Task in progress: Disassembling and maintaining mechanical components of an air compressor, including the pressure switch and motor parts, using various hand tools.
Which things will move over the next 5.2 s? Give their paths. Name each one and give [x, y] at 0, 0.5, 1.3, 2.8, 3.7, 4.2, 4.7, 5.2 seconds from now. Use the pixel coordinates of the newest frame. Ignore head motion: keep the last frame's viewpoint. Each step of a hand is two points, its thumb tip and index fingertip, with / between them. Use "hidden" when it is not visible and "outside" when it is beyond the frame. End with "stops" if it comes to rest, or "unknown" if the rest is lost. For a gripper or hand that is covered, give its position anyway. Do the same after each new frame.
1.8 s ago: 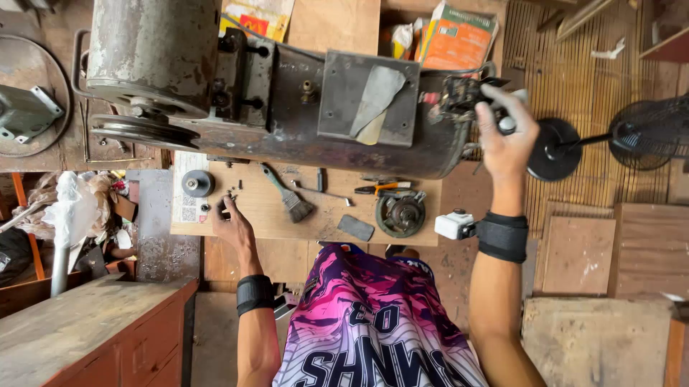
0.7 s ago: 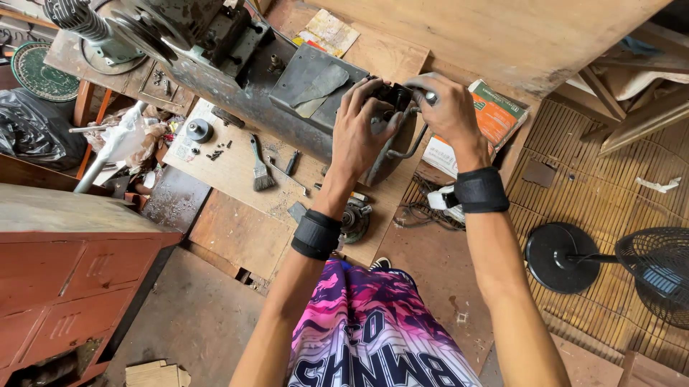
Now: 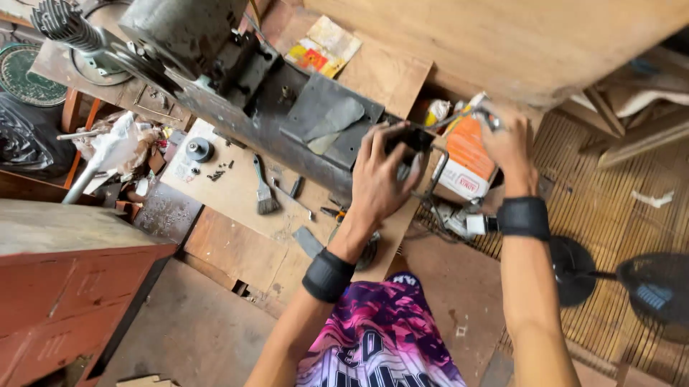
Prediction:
long screwdriver with pale grey handle: [493, 123] [466, 110] [453, 99] [461, 113] [441, 126] [439, 126] [437, 126] [432, 127]
dark power cable with bare wire ends: [469, 111] [443, 91] [422, 94] [429, 75] stops
left hand: [417, 155]/[409, 141] [408, 140]/[403, 135] [394, 145]/[393, 140] [372, 142]/[351, 124] [373, 143]/[353, 115] [370, 143]/[348, 117] [402, 158]/[341, 114] [409, 159]/[350, 118]
right hand: [482, 115]/[481, 105] [454, 100]/[460, 97] [428, 97]/[435, 93] [441, 109]/[447, 116] [415, 120]/[408, 115] [412, 118]/[405, 114] [412, 117]/[405, 115] [426, 117]/[416, 117]

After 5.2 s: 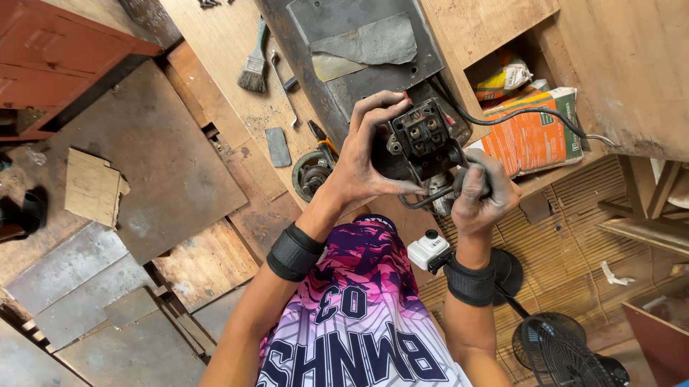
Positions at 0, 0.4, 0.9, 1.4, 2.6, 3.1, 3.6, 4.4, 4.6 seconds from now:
long screwdriver with pale grey handle: [474, 177] [469, 177] [469, 177] [472, 175] [571, 225] [563, 207] [497, 223] [472, 139] [497, 114]
left hand: [424, 190]/[404, 101] [422, 193]/[402, 105] [422, 192]/[404, 104] [424, 196]/[405, 107] [425, 192]/[401, 112] [429, 179]/[402, 105] [427, 170]/[386, 98] [426, 136]/[434, 120] [447, 116]/[466, 103]
right hand: [478, 165]/[469, 151] [475, 172]/[471, 152] [479, 172]/[475, 156] [480, 174]/[476, 157] outside/[672, 283] outside/[628, 242] [644, 241]/[652, 182] [484, 81]/[491, 86] [490, 72]/[493, 81]

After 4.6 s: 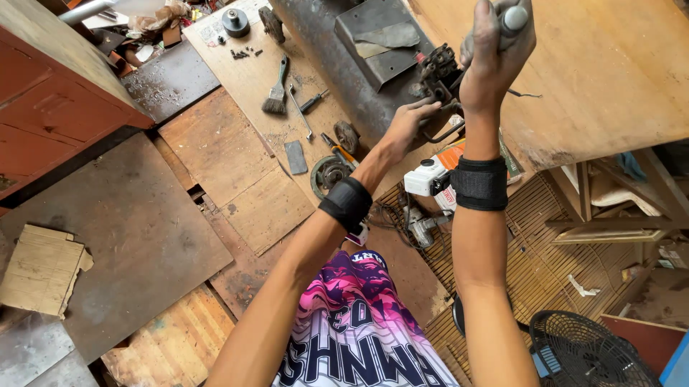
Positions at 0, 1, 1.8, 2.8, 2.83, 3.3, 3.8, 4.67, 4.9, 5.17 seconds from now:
long screwdriver with pale grey handle: [493, 38] [532, 83] [599, 93] [551, 59] [548, 58] [531, 63] [535, 76] [515, 19] stops
left hand: [436, 102]/[447, 95] [441, 83]/[440, 64] [444, 101]/[445, 83] [429, 95]/[432, 92] [430, 95]/[432, 93] [434, 102]/[436, 103] [432, 103]/[435, 104] stops
right hand: [488, 6]/[487, 20] [544, 55]/[536, 72] [615, 63]/[591, 73] [620, 39]/[578, 39] [615, 35]/[575, 38] [576, 46]/[551, 52] [591, 68]/[547, 101] outside/[542, 6] outside/[544, 0] outside/[539, 0]

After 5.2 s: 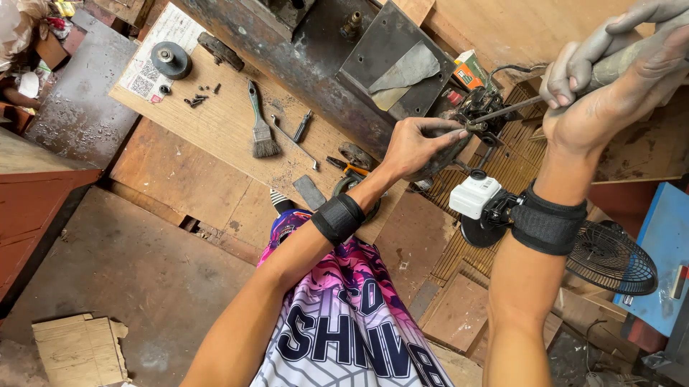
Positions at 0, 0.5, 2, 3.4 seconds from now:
long screwdriver with pale grey handle: [587, 77] [597, 79] [589, 92] [581, 64]
left hand: [460, 135]/[458, 126] [460, 134]/[458, 126] [464, 134]/[463, 119] [477, 118]/[466, 113]
right hand: [680, 57]/[609, 43] outside/[619, 54] [644, 56]/[598, 86] [604, 50]/[597, 51]

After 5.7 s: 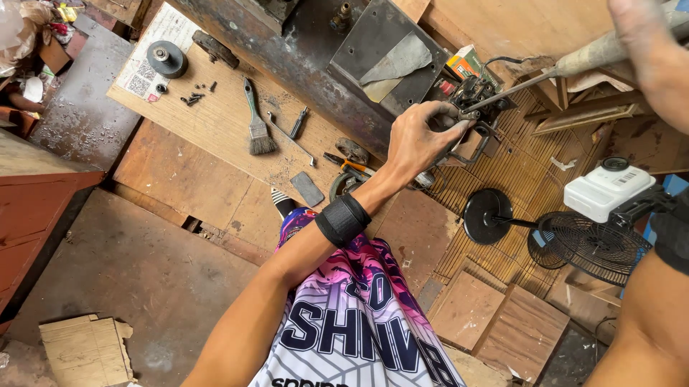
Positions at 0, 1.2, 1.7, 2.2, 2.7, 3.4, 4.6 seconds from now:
long screwdriver with pale grey handle: [578, 62] [577, 65] [575, 63] [569, 58] [569, 51] [556, 53] [558, 51]
left hand: [467, 125]/[454, 114] [480, 125]/[458, 116] [471, 120]/[461, 108] [471, 115]/[462, 107] [464, 117]/[451, 94] [468, 108]/[443, 110] [452, 115]/[434, 98]
right hand: [617, 26]/[581, 50] [604, 32]/[577, 49] [614, 25]/[603, 40] [611, 14]/[566, 54] [599, 44]/[570, 49] [598, 31]/[571, 42] [588, 52]/[571, 55]

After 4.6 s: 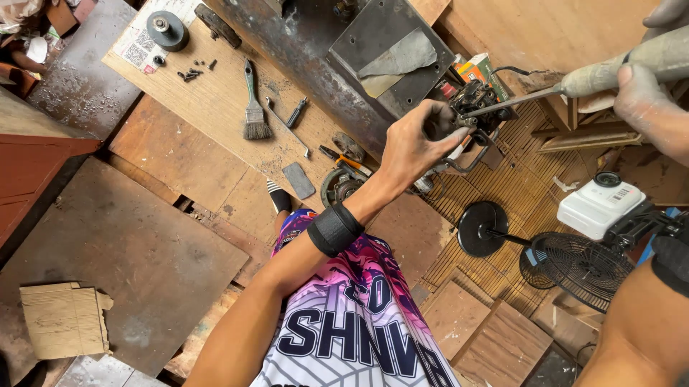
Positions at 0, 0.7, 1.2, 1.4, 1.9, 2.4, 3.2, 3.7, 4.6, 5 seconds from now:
long screwdriver with pale grey handle: [581, 83] [585, 81] [591, 89] [590, 89] [597, 122] [619, 193] [509, 175] stops
left hand: [465, 131]/[449, 112] [455, 132]/[453, 119] [455, 134]/[454, 123] [456, 136]/[454, 122] [460, 139]/[469, 124] [462, 146]/[475, 133] [464, 148]/[476, 138] [464, 148]/[474, 139] [465, 154]/[475, 142] [467, 145]/[470, 136]
right hand: [611, 88]/[593, 88] [636, 71]/[610, 77] [638, 86]/[608, 83] [633, 73]/[595, 87] [648, 101]/[619, 110] [620, 165]/[614, 167] [478, 155]/[492, 147] [478, 160]/[490, 146] [479, 162]/[491, 148] [479, 161]/[492, 152]

